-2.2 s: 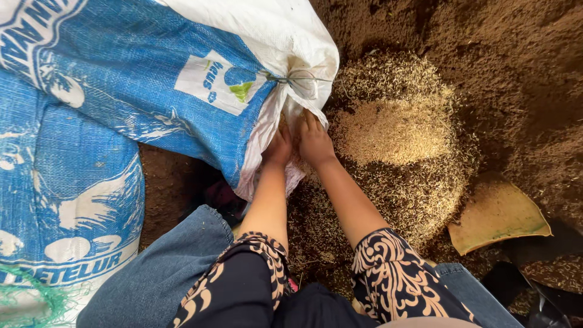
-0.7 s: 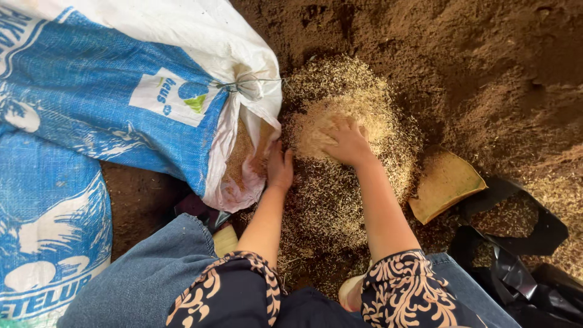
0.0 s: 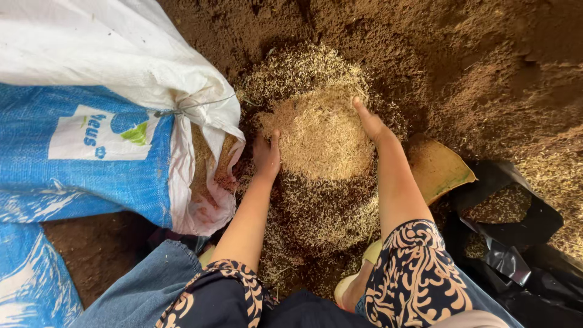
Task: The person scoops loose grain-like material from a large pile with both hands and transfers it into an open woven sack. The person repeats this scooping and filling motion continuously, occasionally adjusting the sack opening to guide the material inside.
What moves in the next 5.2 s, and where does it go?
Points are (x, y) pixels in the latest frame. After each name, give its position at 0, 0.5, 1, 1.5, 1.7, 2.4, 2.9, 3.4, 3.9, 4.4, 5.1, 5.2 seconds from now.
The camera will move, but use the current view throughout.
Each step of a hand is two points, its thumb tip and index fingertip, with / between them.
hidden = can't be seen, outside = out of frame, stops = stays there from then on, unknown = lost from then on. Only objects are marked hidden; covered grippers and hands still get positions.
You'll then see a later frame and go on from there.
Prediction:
left hand: (277, 130)/(258, 129) (311, 123)/(286, 123) (302, 123)/(301, 112) (281, 115)/(248, 106) (289, 115)/(269, 114) (333, 136)/(326, 119) (279, 156)/(256, 153) (312, 135)/(298, 134) (312, 181)/(304, 162) (289, 159)/(268, 156) (305, 150)/(288, 139) (285, 162)/(269, 159)
right hand: (354, 99)/(359, 106) (347, 120)/(366, 108) (357, 131)/(358, 118) (348, 95)/(369, 94) (333, 98)/(349, 100) (351, 131)/(353, 98) (405, 146)/(412, 150) (393, 134)/(389, 132) (348, 178)/(352, 160) (389, 170)/(387, 168) (385, 155)/(394, 152) (384, 169)/(390, 170)

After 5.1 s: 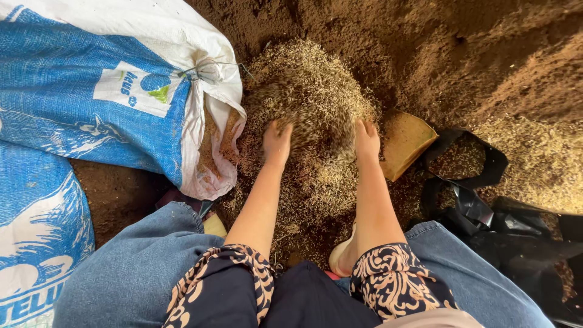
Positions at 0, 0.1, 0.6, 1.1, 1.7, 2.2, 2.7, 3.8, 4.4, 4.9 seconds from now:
blue and white woven sack with wire-tied mouth: (121, 84) (121, 84) (121, 84) (121, 84) (121, 84) (121, 84) (121, 84) (121, 84) (74, 114) (74, 108)
left hand: (290, 124)/(277, 121) (275, 140)/(262, 143) (280, 147)/(262, 154) (281, 134)/(279, 146) (302, 128)/(296, 121) (303, 138)/(287, 134) (294, 154)/(274, 160) (252, 155)/(227, 140) (198, 158)/(182, 160) (183, 150)/(170, 147)
right hand: (358, 123)/(367, 124) (360, 138)/(367, 144) (357, 146)/(357, 159) (349, 133)/(347, 142) (335, 120)/(352, 107) (354, 136)/(363, 138) (346, 149)/(353, 160) (269, 118)/(268, 117) (229, 146)/(223, 137) (195, 146)/(188, 129)

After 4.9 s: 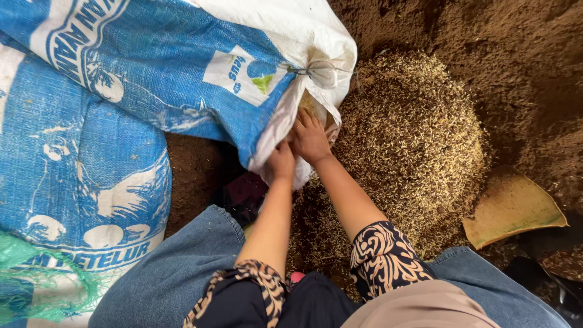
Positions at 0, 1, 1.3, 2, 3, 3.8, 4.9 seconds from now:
blue and white woven sack with wire-tied mouth: (208, 71) (201, 68) (198, 61) (202, 65) (213, 71) (213, 76) (213, 76)
left hand: (280, 134)/(269, 126) (284, 150)/(277, 152) (292, 152)/(280, 150) (313, 144)/(306, 130) (314, 153)/(296, 134) (298, 152)/(299, 145) (323, 164)/(306, 148)
right hand: (293, 134)/(293, 115) (306, 166)/(314, 158) (317, 163)/(324, 152) (328, 129)/(323, 116) (316, 111)/(322, 97) (301, 146)/(299, 142) (350, 145)/(345, 140)

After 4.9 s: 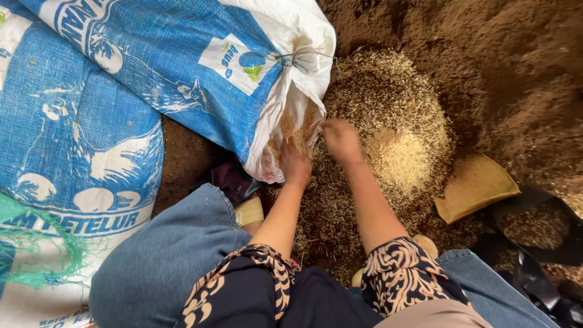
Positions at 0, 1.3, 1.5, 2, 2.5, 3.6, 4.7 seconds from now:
blue and white woven sack with wire-tied mouth: (196, 59) (199, 75) (202, 69) (238, 64) stops
left hand: (305, 152)/(289, 137) (287, 148)/(277, 144) (319, 162)/(310, 158) (322, 151)/(302, 154) (347, 141)/(327, 140) (346, 165)/(321, 160) (351, 161)/(324, 159)
right hand: (329, 131)/(325, 127) (302, 164)/(301, 160) (340, 148)/(343, 144) (447, 176)/(448, 173) (430, 164)/(435, 172) (429, 184)/(437, 192) (436, 180)/(438, 191)

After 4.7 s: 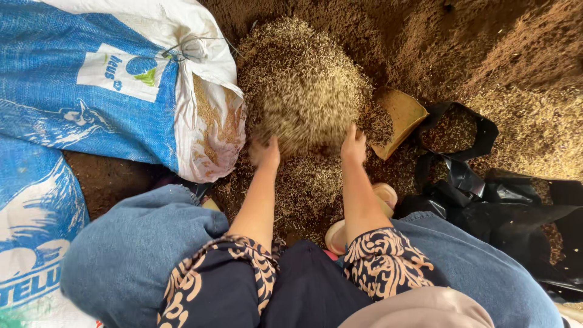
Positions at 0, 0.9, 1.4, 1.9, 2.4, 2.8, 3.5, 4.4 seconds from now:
left hand: (274, 133)/(251, 141) (290, 108)/(273, 116) (286, 173)/(277, 181) (291, 115)/(277, 119) (294, 194)/(296, 202) (305, 130)/(306, 133) (284, 130)/(268, 137) (272, 87)/(254, 91)
right hand: (351, 122)/(361, 132) (348, 96)/(353, 102) (318, 167)/(337, 176) (341, 112)/(346, 115) (306, 187)/(315, 193) (323, 129)/(319, 134) (349, 118)/(347, 133) (350, 63)/(357, 73)

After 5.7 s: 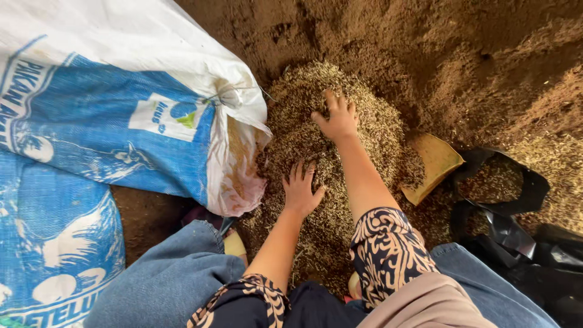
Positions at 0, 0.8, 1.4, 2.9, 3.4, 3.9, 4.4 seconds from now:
blue and white woven sack with wire-tied mouth: (137, 105) (137, 105) (137, 105) (93, 116) (137, 134) (131, 134) (126, 120)
left hand: (322, 186)/(308, 165) (297, 161)/(292, 152) (270, 145)/(256, 142) (170, 134)/(165, 131) (234, 157)/(216, 165) (222, 165)/(219, 163) (308, 142)/(302, 134)
right hand: (312, 116)/(330, 92) (338, 145)/(339, 128) (286, 131)/(284, 124) (178, 139)/(174, 120) (228, 134)/(235, 121) (230, 158)/(230, 155) (320, 121)/(341, 117)

